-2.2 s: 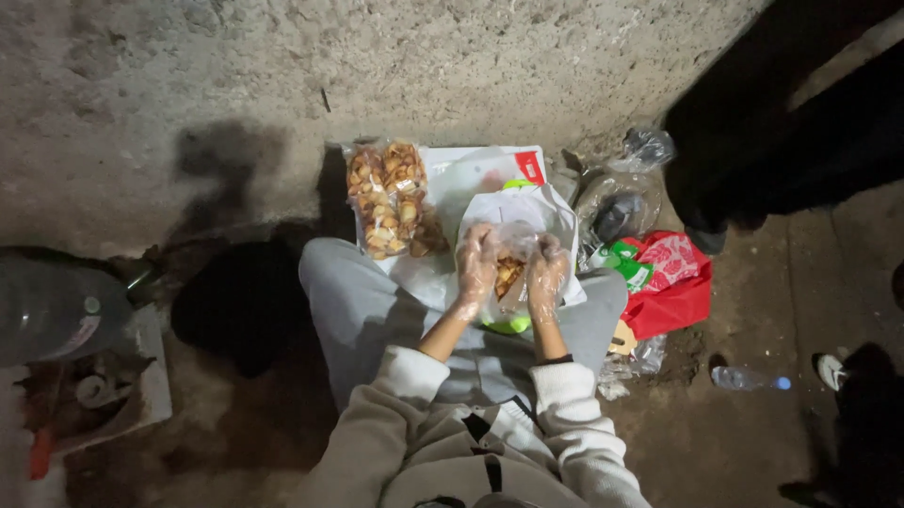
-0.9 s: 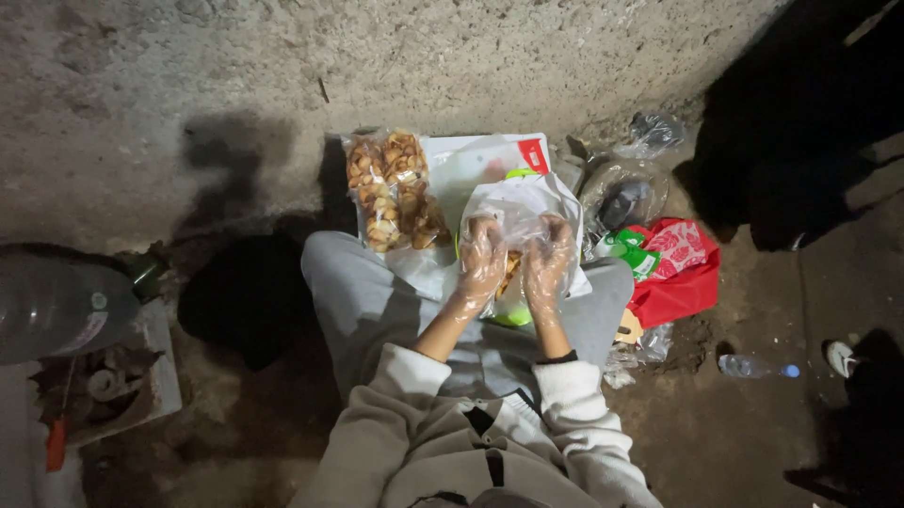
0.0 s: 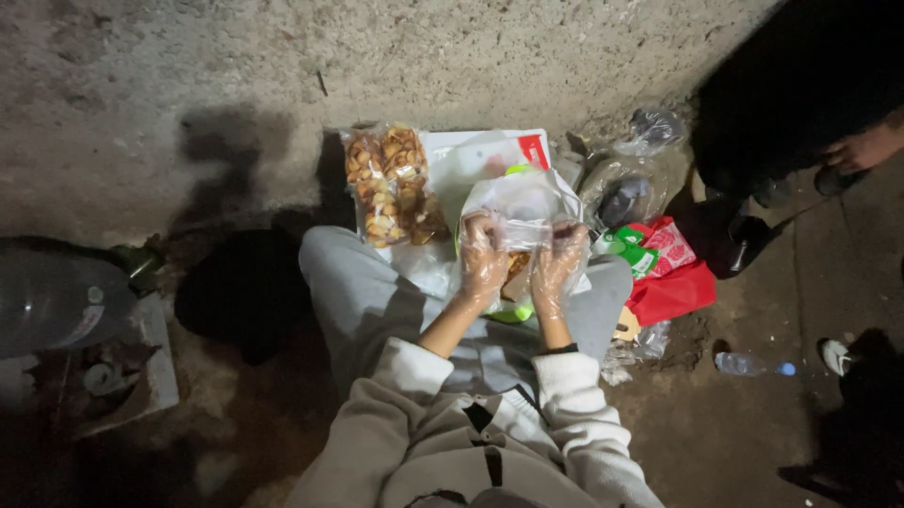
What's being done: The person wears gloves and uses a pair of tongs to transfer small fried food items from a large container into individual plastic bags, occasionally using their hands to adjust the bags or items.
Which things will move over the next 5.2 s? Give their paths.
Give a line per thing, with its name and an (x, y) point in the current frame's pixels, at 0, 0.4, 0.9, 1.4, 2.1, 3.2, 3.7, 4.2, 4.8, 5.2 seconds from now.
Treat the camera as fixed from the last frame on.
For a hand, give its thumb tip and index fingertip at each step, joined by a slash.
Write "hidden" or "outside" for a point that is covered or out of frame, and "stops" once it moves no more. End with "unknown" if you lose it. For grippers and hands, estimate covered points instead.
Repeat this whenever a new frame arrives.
small clear plastic bag: (524, 234) (515, 233) (535, 239) (577, 259) (536, 248) (598, 247) (592, 288) (611, 256) (583, 245) (558, 234)
left hand: (498, 221)/(494, 226) (486, 221)/(484, 218) (509, 223)/(508, 222) (553, 232)/(552, 234) (513, 227)/(512, 228) (556, 227)/(560, 233) (585, 257)/(585, 267) (612, 266)/(596, 238) (561, 230)/(563, 225) (537, 215)/(533, 220)
right hand: (548, 230)/(556, 228) (539, 225)/(545, 232) (562, 228)/(566, 233) (605, 255)/(611, 261) (554, 255)/(566, 251) (607, 263)/(619, 261) (615, 284)/(614, 282) (631, 268)/(639, 265) (605, 249)/(619, 240) (581, 233)/(590, 236)

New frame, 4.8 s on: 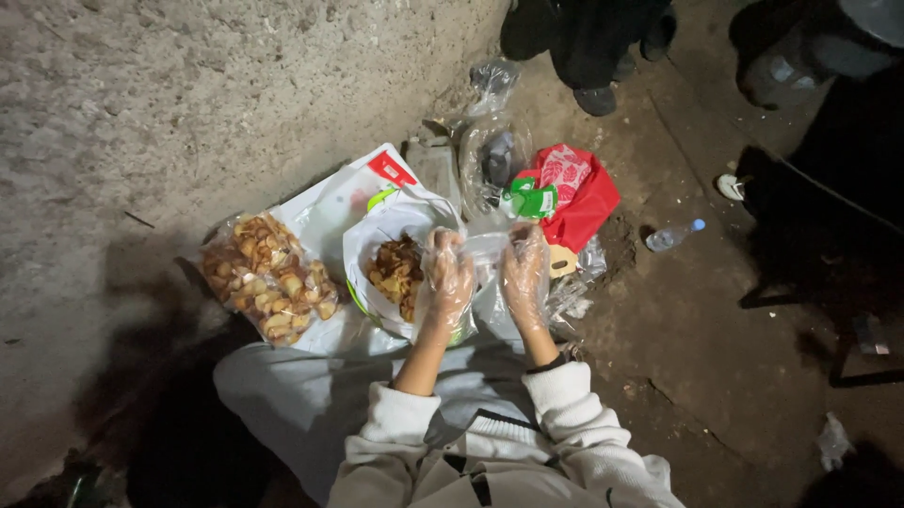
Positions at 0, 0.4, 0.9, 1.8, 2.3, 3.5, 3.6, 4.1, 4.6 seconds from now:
small clear plastic bag: (486, 250) (461, 249) (433, 257) (407, 272) (397, 273) (408, 271) (408, 271) (409, 279) (411, 281)
left hand: (461, 245)/(459, 240) (432, 243)/(431, 250) (419, 276)/(414, 267) (373, 272)/(376, 273) (409, 292)/(377, 270) (390, 280)/(390, 282) (395, 278)/(392, 281) (379, 279)/(383, 292) (384, 276)/(386, 288)
right hand: (506, 244)/(513, 230) (480, 237)/(489, 233) (452, 251)/(445, 243) (473, 244)/(451, 240) (412, 273)/(411, 250) (408, 267)/(425, 249) (413, 268)/(421, 257) (427, 280)/(428, 278) (422, 256)/(439, 270)

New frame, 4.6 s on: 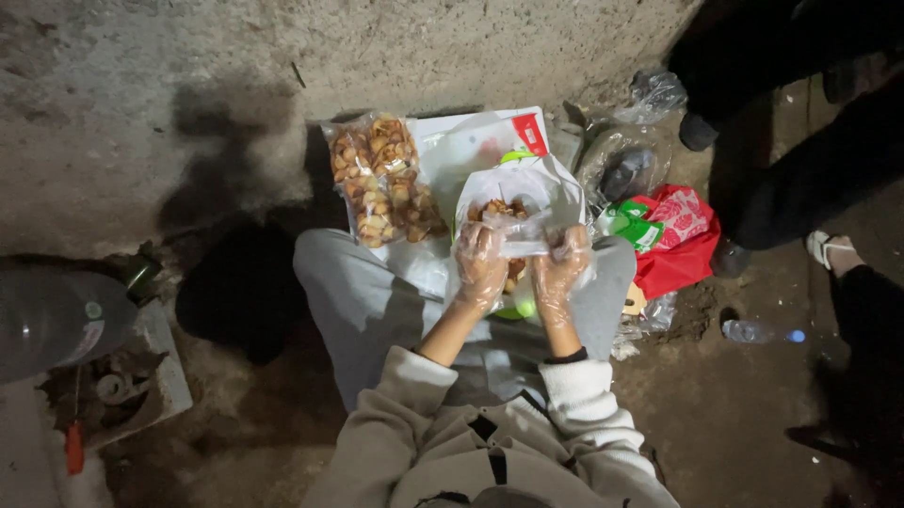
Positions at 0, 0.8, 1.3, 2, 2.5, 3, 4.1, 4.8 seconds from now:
small clear plastic bag: (523, 241) (526, 236) (509, 243) (507, 248) (488, 225) (488, 224) (495, 233) (482, 222)
metal tongs: hidden hidden (560, 227) (560, 227) (547, 230) (540, 231) (543, 264) (558, 272)
left hand: (500, 225)/(496, 236) (520, 238)/(518, 220) (493, 235)/(490, 235) (504, 243)/(498, 239) (481, 222)/(480, 224) (475, 223)/(470, 225) (483, 232)/(476, 231) (469, 225)/(462, 224)
right hand: (546, 223)/(555, 245) (533, 234)/(545, 229) (508, 246)/(527, 224) (506, 251)/(509, 248) (527, 227)/(525, 224) (554, 260)/(566, 228) (540, 286)/(549, 287) (571, 288)/(576, 273)

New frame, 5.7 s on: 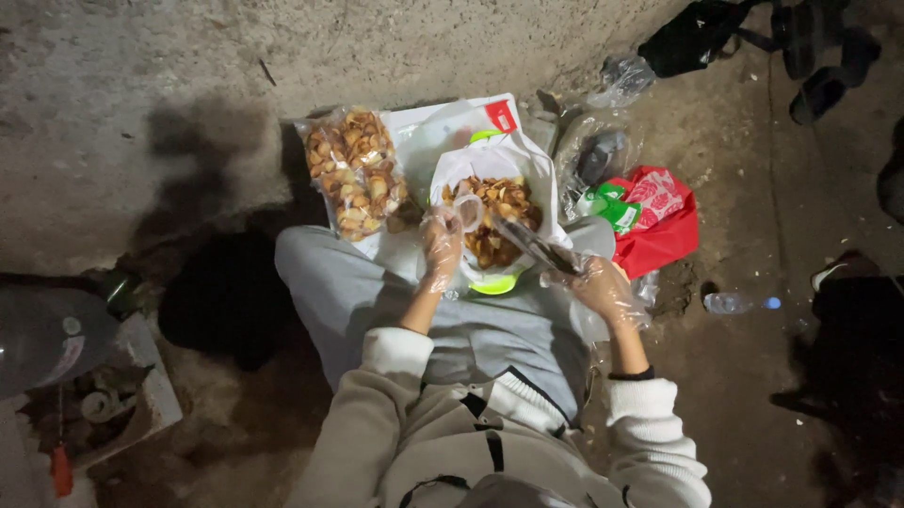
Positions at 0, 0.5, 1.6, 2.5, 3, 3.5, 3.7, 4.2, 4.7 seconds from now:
metal tongs: (534, 246) (513, 243) (508, 230) (522, 230) (510, 246) (520, 242) (515, 243) stops
left hand: (457, 218)/(453, 219) (474, 224)/(469, 221) (452, 215)/(448, 217) (454, 214)/(451, 216) (461, 217)/(456, 215) (462, 217)/(454, 208) (467, 213)/(464, 211) (471, 210)/(462, 212) (468, 203)/(466, 206)
right hand: (545, 277)/(549, 255) (517, 267)/(535, 259) (524, 253)/(534, 249) (526, 252)/(534, 245) (523, 272)/(525, 245) (524, 270)/(541, 273) (524, 273)/(534, 281) (512, 270)/(531, 276) (519, 269)/(525, 258)

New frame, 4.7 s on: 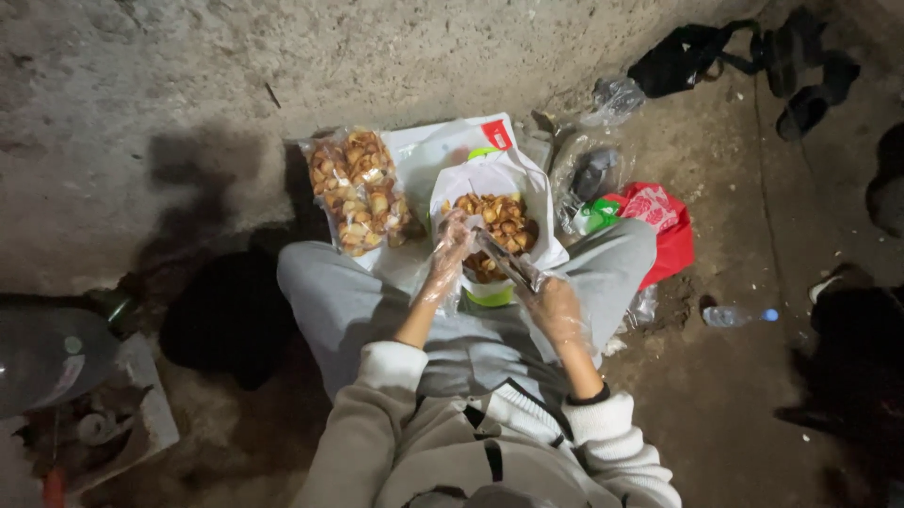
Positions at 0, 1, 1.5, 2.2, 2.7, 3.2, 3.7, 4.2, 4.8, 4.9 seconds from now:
small clear plastic bag: (470, 236) (474, 246) (476, 245) (463, 241) (469, 239) (474, 248) (470, 249) (473, 248) (484, 259) (482, 256)
metal tongs: (506, 261) (521, 270) (519, 266) (533, 244) (537, 247) (527, 271) (522, 265) (530, 256) (527, 271) (531, 268)
left hand: (466, 224)/(464, 227) (481, 250)/(475, 235) (476, 240)/(472, 245) (451, 240)/(466, 235) (467, 241)/(470, 230) (473, 251)/(477, 237) (469, 259)/(465, 240) (480, 261)/(484, 248) (498, 277)/(497, 228) (500, 271)/(497, 243)
right hand: (518, 287)/(523, 276) (525, 299)/(533, 283) (521, 299)/(532, 285) (544, 264)/(551, 261) (557, 281)/(555, 264) (542, 301)/(545, 278) (544, 294)/(563, 292) (555, 290)/(563, 273) (560, 310)/(576, 311) (544, 299)/(560, 298)

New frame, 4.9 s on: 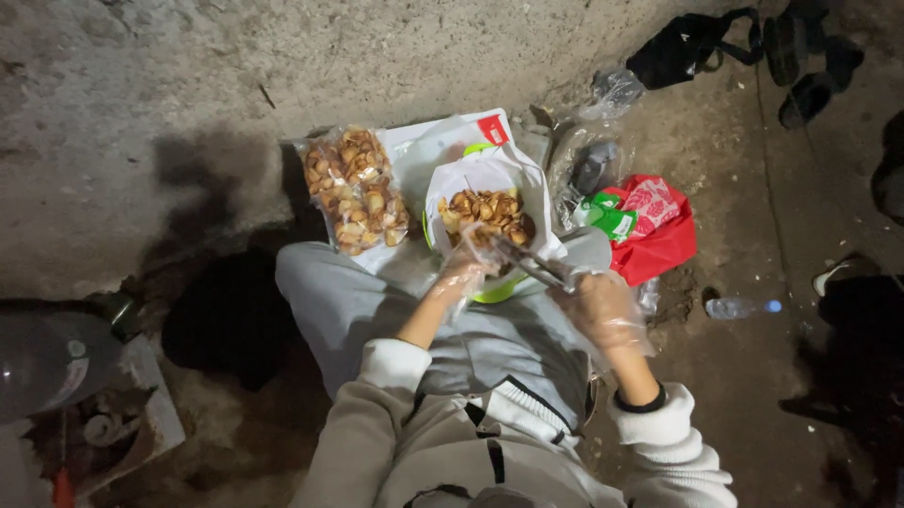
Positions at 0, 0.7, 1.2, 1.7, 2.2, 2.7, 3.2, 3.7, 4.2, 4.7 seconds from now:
small clear plastic bag: (480, 251) (485, 258) (492, 251) (493, 245) (501, 257) (487, 242) (496, 250) (493, 257) (497, 263) (490, 258)
metal tongs: (530, 262) (531, 212) (538, 204) (533, 196) (532, 211) (515, 193) (543, 202) (512, 215) (510, 219) (507, 212)
left hand: (498, 266)/(495, 238) (489, 256)/(494, 247) (509, 255)/(495, 230) (479, 239)/(477, 240) (495, 258)/(490, 243) (482, 241)/(474, 238) (485, 256)/(478, 241) (477, 245)/(477, 240) (489, 253)/(483, 254) (474, 253)/(468, 241)
right hand: (543, 293)/(559, 293) (496, 263)/(514, 258) (513, 251)/(523, 242) (497, 251)/(519, 227) (500, 255)/(525, 232) (490, 247)/(501, 233) (496, 244)/(515, 236) (511, 252)/(522, 244) (503, 259)/(524, 258) (504, 252)/(518, 250)

